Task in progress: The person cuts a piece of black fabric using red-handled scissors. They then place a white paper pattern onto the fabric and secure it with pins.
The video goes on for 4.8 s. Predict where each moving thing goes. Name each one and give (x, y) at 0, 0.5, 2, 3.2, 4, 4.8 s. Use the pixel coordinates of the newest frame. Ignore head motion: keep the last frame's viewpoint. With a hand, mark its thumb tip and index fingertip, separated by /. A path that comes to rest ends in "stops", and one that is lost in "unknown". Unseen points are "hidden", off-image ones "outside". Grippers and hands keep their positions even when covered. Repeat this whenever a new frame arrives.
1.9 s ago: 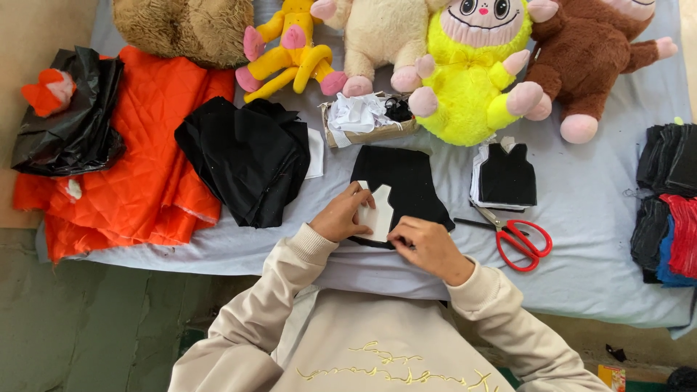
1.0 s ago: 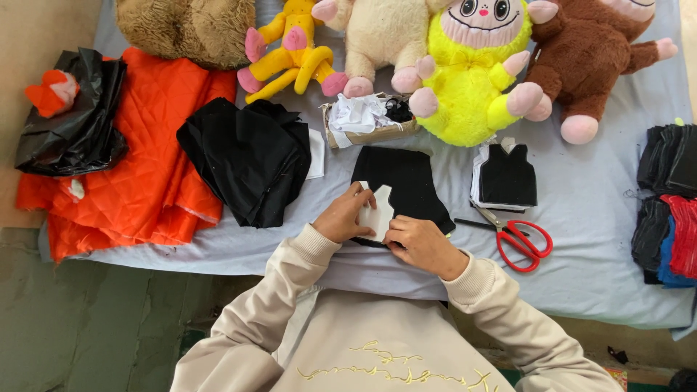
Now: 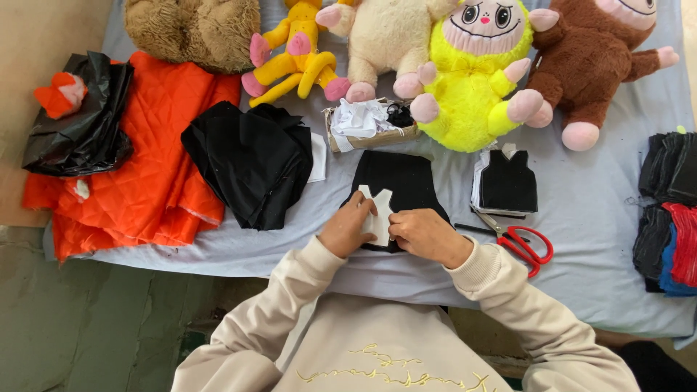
left hand: (371, 237)/(372, 215) (387, 244)/(386, 224) (380, 258)/(383, 262) (380, 256)/(383, 258) (381, 253)/(385, 254) (384, 253)/(387, 252)
right hand: (394, 237)/(402, 239) (381, 203)/(381, 200) (352, 228)/(320, 217) (344, 231)/(328, 223) (355, 235)/(342, 228) (335, 226)/(332, 222)

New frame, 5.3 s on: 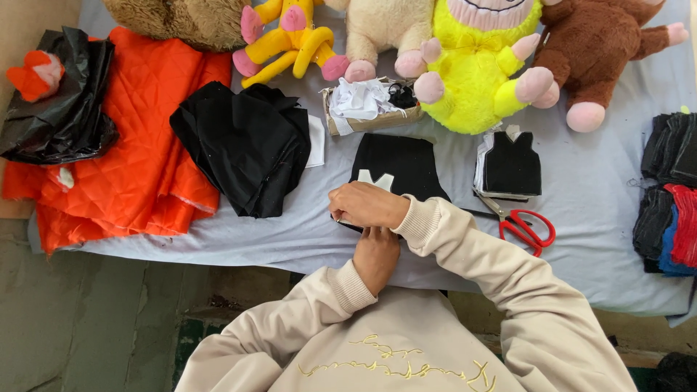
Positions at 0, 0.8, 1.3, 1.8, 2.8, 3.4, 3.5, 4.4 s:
small pale yellow chalk: (335, 217) (333, 216) hidden hidden hidden (346, 185) (347, 181) hidden
left hand: (385, 239)/(388, 231) (386, 240)/(387, 226) (389, 239)/(389, 222) (385, 241)/(388, 224) (389, 235)/(388, 212) (388, 232)/(387, 212) (388, 229)/(386, 211) (387, 219)/(389, 211)
right hand: (342, 216)/(341, 220) (340, 212)/(340, 220) (345, 204)/(343, 211) (341, 215)/(339, 221) (353, 188)/(347, 193) (351, 183)/(349, 186) (352, 178)/(352, 182) (348, 184)/(348, 187)

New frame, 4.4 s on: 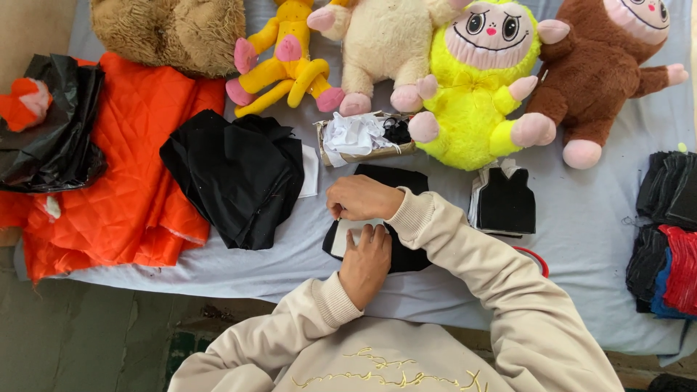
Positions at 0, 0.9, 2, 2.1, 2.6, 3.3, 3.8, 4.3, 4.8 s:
right hand: (341, 214)/(341, 217) (344, 212)/(342, 215) (354, 207)/(352, 208) (356, 207)/(353, 208) (356, 210)/(353, 211) (350, 211)/(348, 214) (348, 212)/(346, 216) (356, 201)/(356, 206) (351, 207)/(350, 212)

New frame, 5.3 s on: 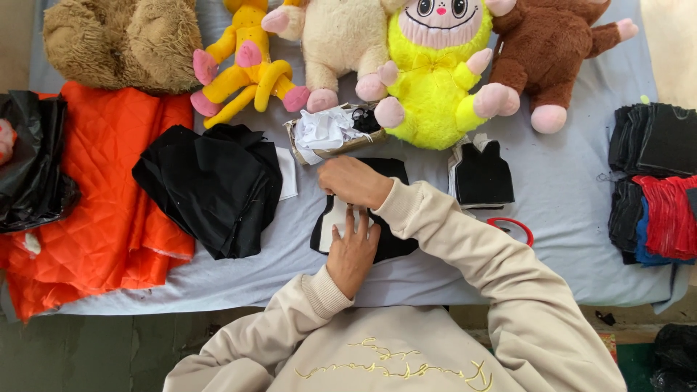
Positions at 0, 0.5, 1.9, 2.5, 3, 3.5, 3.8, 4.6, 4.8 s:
white paper vest pattern: (342, 224) (342, 224) (342, 224) (342, 224) (342, 224) (342, 224) (349, 225) (307, 217) (274, 206)
small pale yellow chalk: hidden hidden (346, 194) (352, 193) (391, 210) (412, 222) stops
left hand: (367, 238)/(369, 231) (367, 237)/(368, 233) (368, 236)/(368, 234) (366, 242)/(367, 234) (369, 248)/(354, 207) (363, 256)/(357, 189) (354, 252)/(355, 180) (301, 211)/(295, 172) (269, 205)/(257, 171)
right hand: (327, 187)/(335, 190) (333, 194)/(335, 195) (351, 192)/(354, 194) (356, 192)/(359, 193) (394, 215)/(388, 204) (425, 228)/(424, 218) (462, 238)/(463, 226) (490, 245)/(492, 227) (492, 247)/(496, 230)

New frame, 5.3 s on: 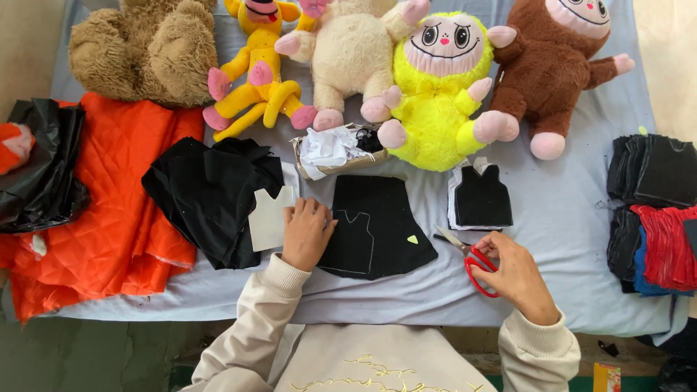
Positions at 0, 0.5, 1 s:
black fabric piece: (374, 228) (387, 239) (385, 231)
red-handled scissors: (472, 258) (445, 256) (436, 253)
left hand: (334, 221)/(325, 222) (359, 236)/(362, 211) (368, 227)/(374, 207)
right hand: (468, 272)/(477, 251) (436, 270)/(447, 246) (425, 258)/(430, 247)

